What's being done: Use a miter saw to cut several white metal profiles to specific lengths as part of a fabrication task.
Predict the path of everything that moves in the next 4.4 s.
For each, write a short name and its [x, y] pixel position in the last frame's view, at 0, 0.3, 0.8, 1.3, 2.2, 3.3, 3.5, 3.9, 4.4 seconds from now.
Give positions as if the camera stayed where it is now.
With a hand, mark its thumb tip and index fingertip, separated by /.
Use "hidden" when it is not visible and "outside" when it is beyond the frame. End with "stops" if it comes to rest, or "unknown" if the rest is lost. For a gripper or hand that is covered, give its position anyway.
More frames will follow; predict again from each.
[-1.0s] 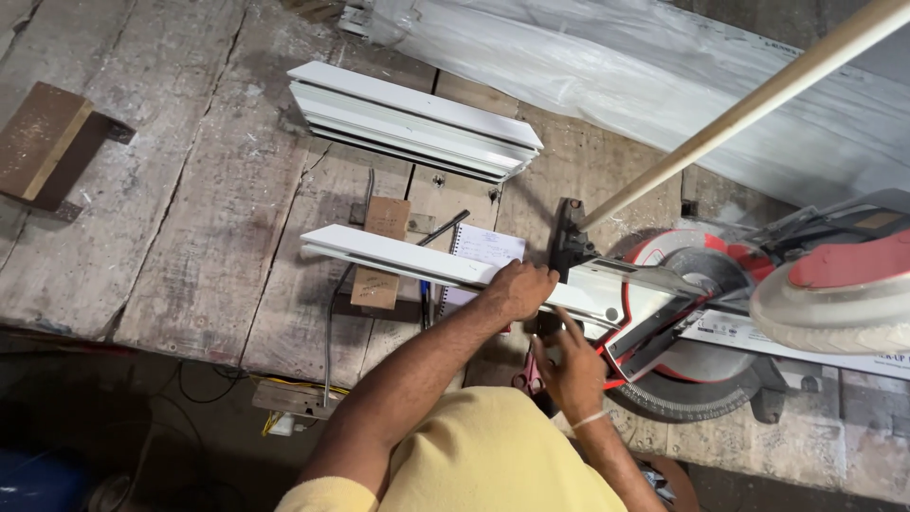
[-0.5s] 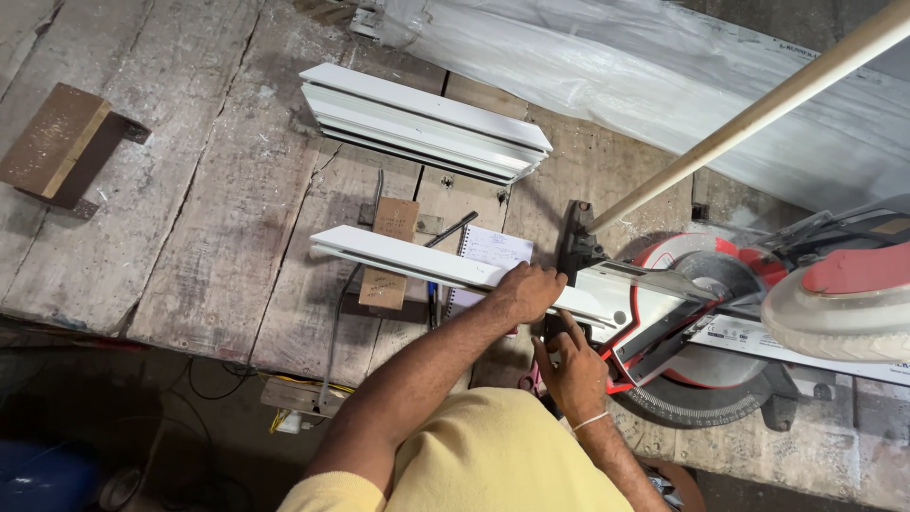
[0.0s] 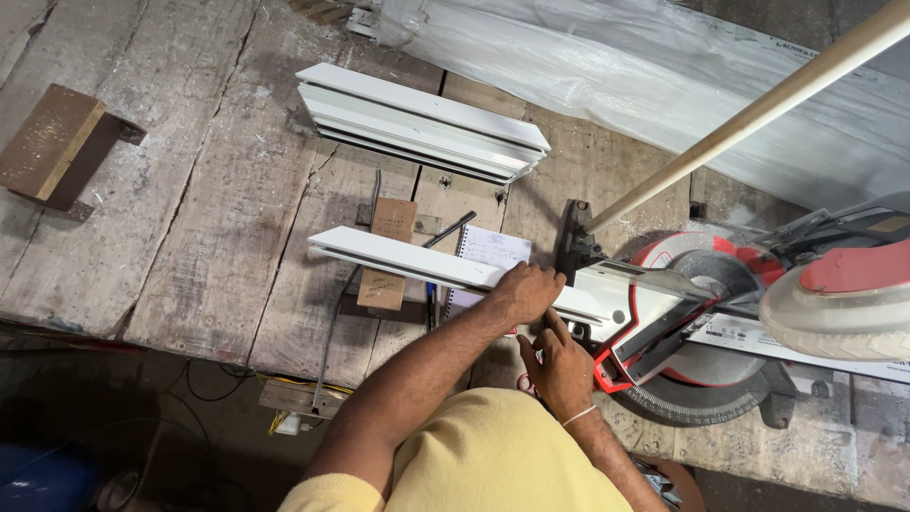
white mitered metal profile: [461, 272] [462, 272] [461, 274] [454, 274] [455, 275] [455, 275] [455, 275] [461, 275] [426, 241]
thin gray flexible sealing strip: [346, 286] [346, 286] [346, 286] [346, 286] [343, 283] [555, 372] [574, 378] [621, 369] [619, 424]
left hand: [540, 299]/[546, 284] [540, 302]/[546, 284] [541, 302]/[547, 284] [543, 297]/[547, 287] [320, 326]/[302, 320] [555, 381]/[543, 371] [576, 382]/[563, 371] [466, 300]/[481, 258] [480, 256]/[469, 241]
right hand: [523, 344]/[543, 351] [519, 345]/[540, 352] [519, 342]/[539, 351] [521, 338]/[539, 348] [531, 364]/[542, 368] [562, 394]/[561, 364] [572, 395]/[574, 378] [613, 378]/[613, 373] [602, 378]/[600, 373]

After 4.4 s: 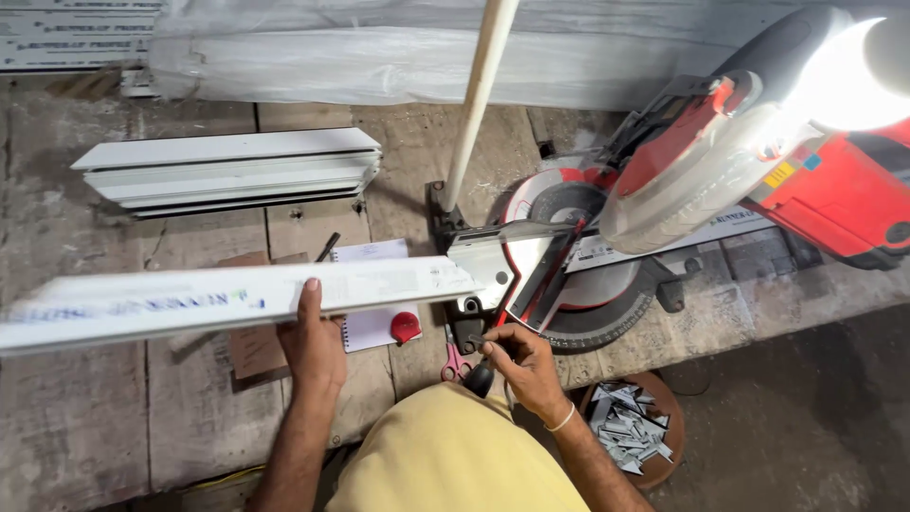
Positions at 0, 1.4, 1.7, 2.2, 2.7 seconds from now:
white mitered metal profile: [249, 296] [313, 311] stops
thin gray flexible sealing strip: [506, 387] [573, 334] [579, 338] stops
left hand: [317, 286]/[308, 273] [370, 305]/[374, 308] stops
right hand: [487, 347]/[485, 342] [487, 298]/[486, 291] [485, 301]/[482, 292] [485, 306]/[478, 284] [486, 308]/[485, 288]

